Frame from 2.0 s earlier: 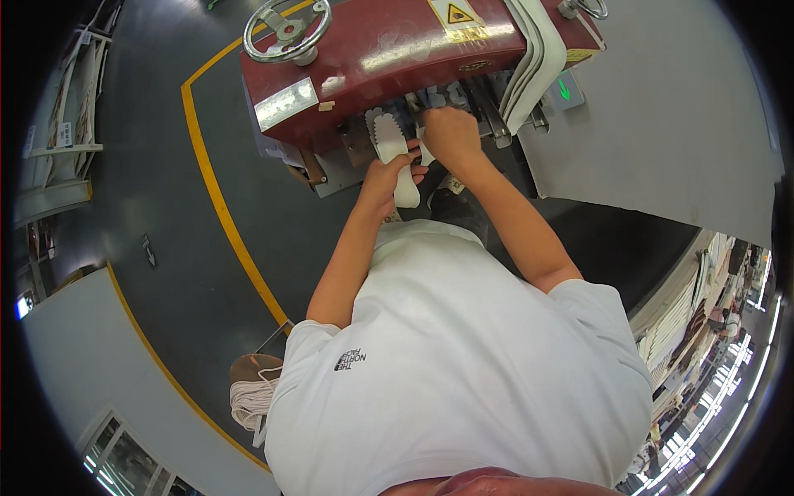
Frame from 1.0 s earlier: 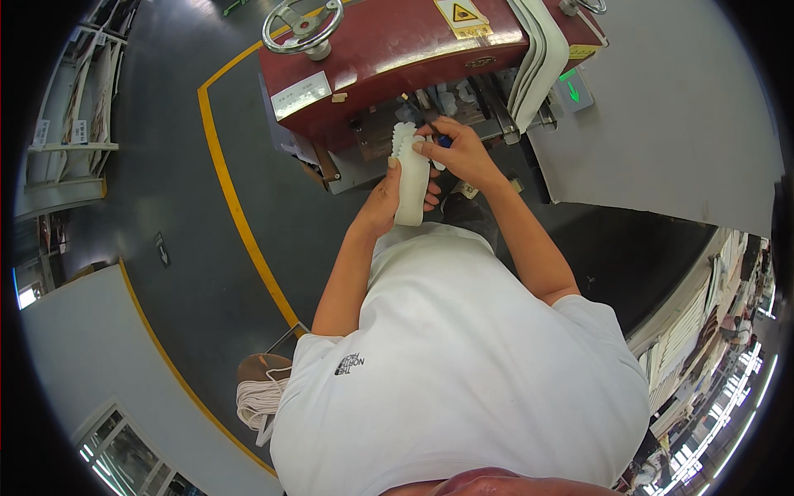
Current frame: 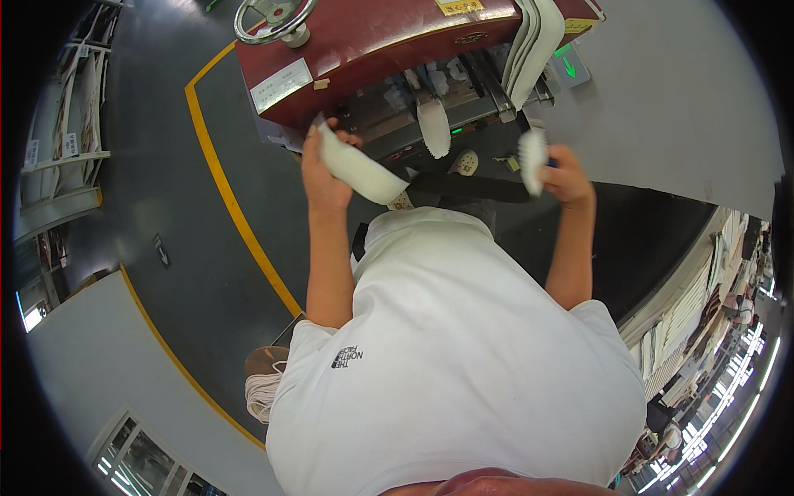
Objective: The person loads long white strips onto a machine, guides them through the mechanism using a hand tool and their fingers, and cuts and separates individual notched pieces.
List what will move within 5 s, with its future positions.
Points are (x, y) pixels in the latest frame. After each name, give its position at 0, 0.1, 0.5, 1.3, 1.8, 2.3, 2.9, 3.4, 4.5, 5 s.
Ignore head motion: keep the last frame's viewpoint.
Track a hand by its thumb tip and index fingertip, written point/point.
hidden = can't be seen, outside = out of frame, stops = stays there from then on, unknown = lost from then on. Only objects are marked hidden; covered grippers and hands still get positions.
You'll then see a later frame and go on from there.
blue-handled hand tool: (551, 161) (608, 177) (631, 176) (518, 125) (441, 104) (446, 102) (441, 100) (427, 95) (425, 96) (462, 153)
long white notched strip: (527, 180) (540, 200) (551, 200) (465, 145) (438, 136) (436, 136) (433, 128) (433, 130) (430, 130) (432, 110)
long white notched strip: (360, 171) (355, 171) (339, 170) (396, 150) (399, 133) (406, 130) (402, 132) (408, 134) (402, 138) (433, 152)
left hand: (314, 134)/(333, 124) (309, 143)/(320, 130) (324, 156)/(333, 152) (409, 142)/(418, 135) (412, 130)/(416, 117) (420, 134)/(426, 124) (415, 136)/(422, 126) (421, 142)/(428, 131) (418, 137)/(423, 134) (428, 140)/(437, 156)
right hand: (537, 174)/(529, 170) (589, 186)/(579, 179) (618, 182)/(612, 186) (458, 123)/(456, 135) (434, 113)/(442, 124) (434, 113)/(444, 124) (445, 110)/(445, 90) (438, 107)/(439, 106) (429, 113)/(433, 101) (446, 155)/(448, 158)

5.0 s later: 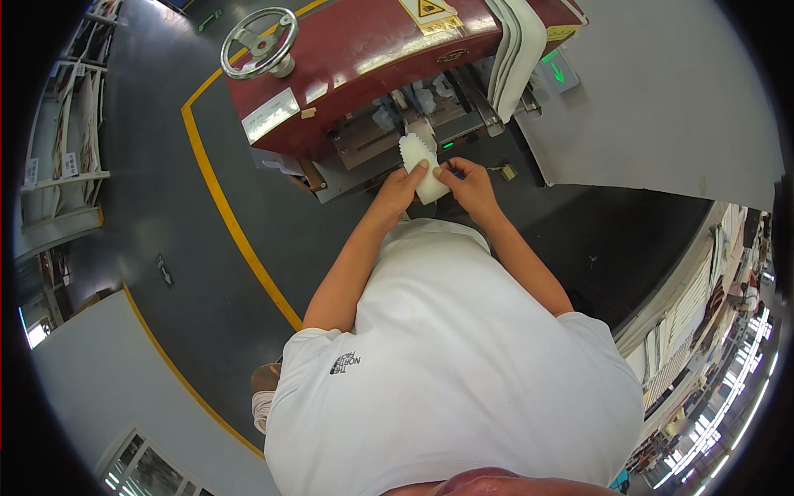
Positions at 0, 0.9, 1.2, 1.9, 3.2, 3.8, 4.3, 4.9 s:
blue-handled hand tool: (452, 170) hidden hidden (445, 138) (431, 121) (430, 116) (413, 110) (489, 88)
long white notched strip: (423, 170) (442, 178) (444, 173) (436, 155) (421, 148) (417, 142) (407, 143) (421, 142)
left hand: (418, 159)/(428, 174) (419, 154)/(422, 169) (421, 151)/(420, 165) (411, 131)/(417, 147) (417, 135)/(414, 150) (417, 138)/(418, 151) (417, 141)/(415, 156) (406, 148)/(407, 159)
right hand: (436, 173)/(439, 176) (449, 170)/(450, 184) (450, 168)/(449, 179) (438, 147)/(442, 157) (422, 131)/(433, 139) (437, 126)/(432, 114) (423, 133)/(425, 129) (456, 123)/(459, 118)

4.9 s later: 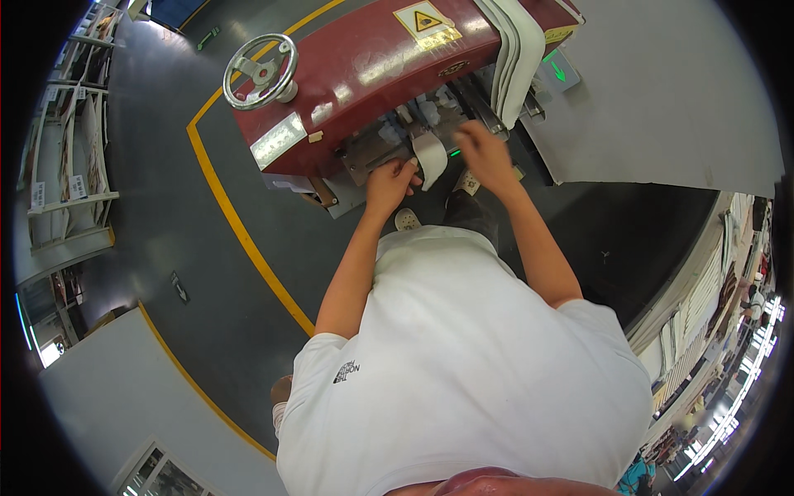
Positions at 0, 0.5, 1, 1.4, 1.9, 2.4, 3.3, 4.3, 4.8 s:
blue-handled hand tool: (494, 95) (550, 80) (583, 71) (574, 74) (560, 80) (563, 137) (449, 179) hidden hidden
long white notched strip: (431, 159) (448, 152) (448, 152) hidden hidden hidden hidden hidden hidden
long white notched strip: hidden (520, 53) (550, 68) outside (484, 46) (456, 114) (420, 168) (567, 157) (470, 187)
long white notched strip: hidden hidden hidden hidden hidden hidden (378, 118) (355, 210) (400, 173)
left hand: (416, 160)/(417, 170) (486, 94)/(478, 84) (502, 88)/(494, 78) (513, 66)/(519, 45) outside (473, 148)/(489, 131) (437, 197)/(437, 167) (375, 214)/(382, 195) (421, 183)/(424, 154)
right hand: (464, 133)/(466, 128) (525, 80)/(536, 83) (566, 73)/(561, 66) outside (541, 96)/(528, 76) (542, 157)/(534, 155) (444, 209)/(443, 197) (575, 163)/(564, 153) (464, 166)/(457, 170)

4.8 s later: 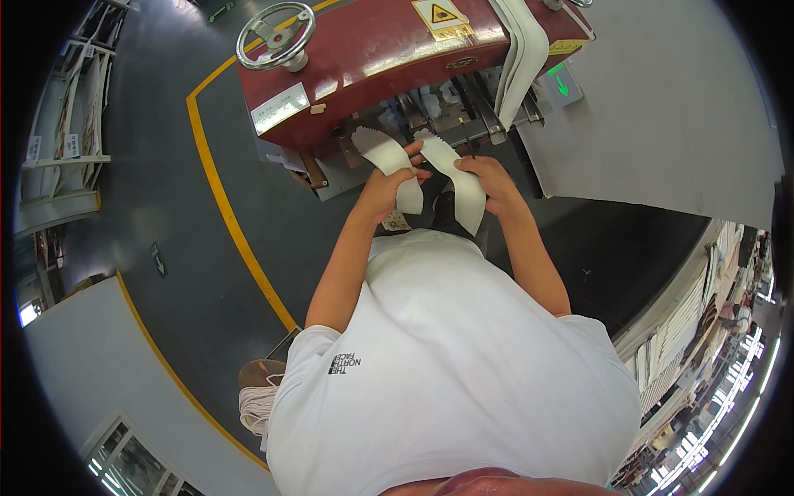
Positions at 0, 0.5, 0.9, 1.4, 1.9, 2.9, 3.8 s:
blue-handled hand tool: hidden (461, 132) (457, 138) (442, 133) (445, 131) (446, 120) (424, 116)
long white notched strip: (462, 184) (458, 177) (452, 167) (434, 156) (432, 156) (426, 149) (419, 142)
long white notched strip: (393, 161) (396, 148) (404, 146) (381, 145) (387, 150) (386, 144) (386, 143)
left hand: (413, 173)/(419, 146) (418, 154)/(423, 139) (426, 160)/(424, 140) (409, 161)/(405, 146) (413, 161)/(414, 152) (411, 149)/(414, 148) (410, 150)/(413, 145)
right hand: (458, 162)/(450, 165) (450, 153)/(448, 160) (455, 157)/(453, 164) (435, 146)/(435, 155) (433, 144)/(436, 155) (436, 132)/(444, 133) (434, 128)/(429, 124)

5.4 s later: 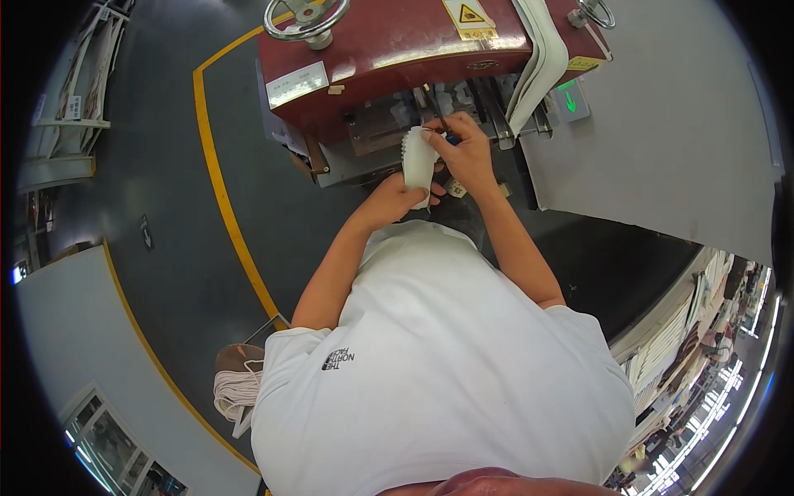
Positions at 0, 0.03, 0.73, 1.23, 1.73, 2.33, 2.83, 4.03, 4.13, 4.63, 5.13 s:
long white notched strip: (419, 162) (420, 162) (445, 155) (594, 218) (611, 228) (465, 158) (450, 162) (433, 157) (434, 158) (437, 151) (434, 143)
long white notched strip: hidden hidden (399, 158) (353, 177) (285, 195) (394, 162) (409, 155) (408, 155) (406, 157) (410, 162) (414, 162)
left hand: (425, 193)/(439, 172) (427, 194)/(441, 174) (410, 146)/(424, 146) (274, 146)/(286, 140) (205, 185)/(217, 184) (406, 157)/(420, 155) (416, 156)/(427, 138) (417, 153)/(427, 142) (416, 154)/(426, 143) (421, 156)/(430, 147) (426, 165)/(436, 158)
right hand: (425, 136)/(427, 124) (428, 135)/(430, 123) (449, 169)/(444, 169) (611, 205)/(610, 210) (637, 216)/(638, 225) (469, 147)/(470, 162) (451, 145)/(451, 158) (436, 135)/(446, 144) (437, 137)/(446, 146) (448, 132)/(456, 127) (445, 121)/(440, 118)

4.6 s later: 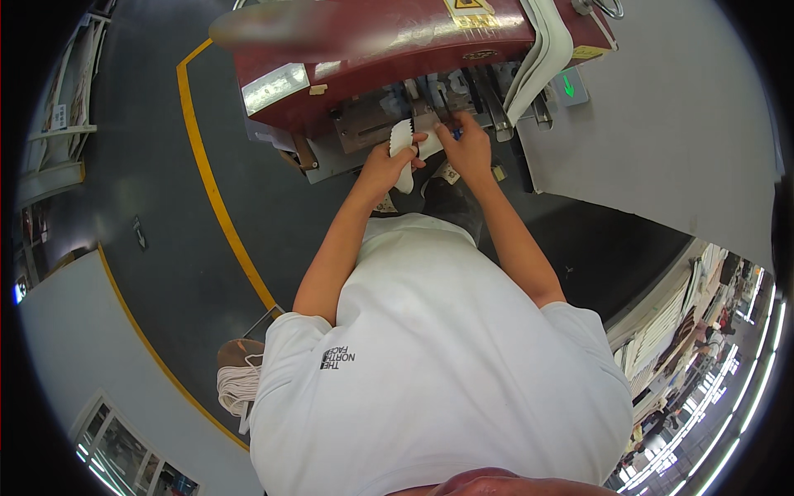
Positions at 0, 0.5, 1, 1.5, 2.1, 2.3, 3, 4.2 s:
blue-handled hand tool: (450, 117) (427, 107) (427, 102) (425, 104) (426, 106) (419, 95) (446, 173) (466, 164)
long white notched strip: (429, 144) (427, 136) (426, 132) (424, 131) (427, 136) (440, 161) (429, 127) hidden
long white notched strip: (402, 155) (406, 155) (402, 151) (402, 148) (401, 155) (411, 163) (412, 165) (434, 161)
left hand: (413, 150)/(422, 139) (419, 159)/(429, 150) (418, 151)/(427, 144) (416, 148)/(426, 141) (418, 156)/(429, 148) (426, 167)/(438, 160) (422, 152)/(435, 161) (420, 135)/(420, 145)
right hand: (441, 123)/(450, 117) (438, 113)/(432, 108) (437, 109)/(434, 107) (436, 113)/(431, 109) (437, 116)/(432, 108) (427, 108)/(426, 104) (420, 185)/(423, 180) (441, 189)/(447, 175)

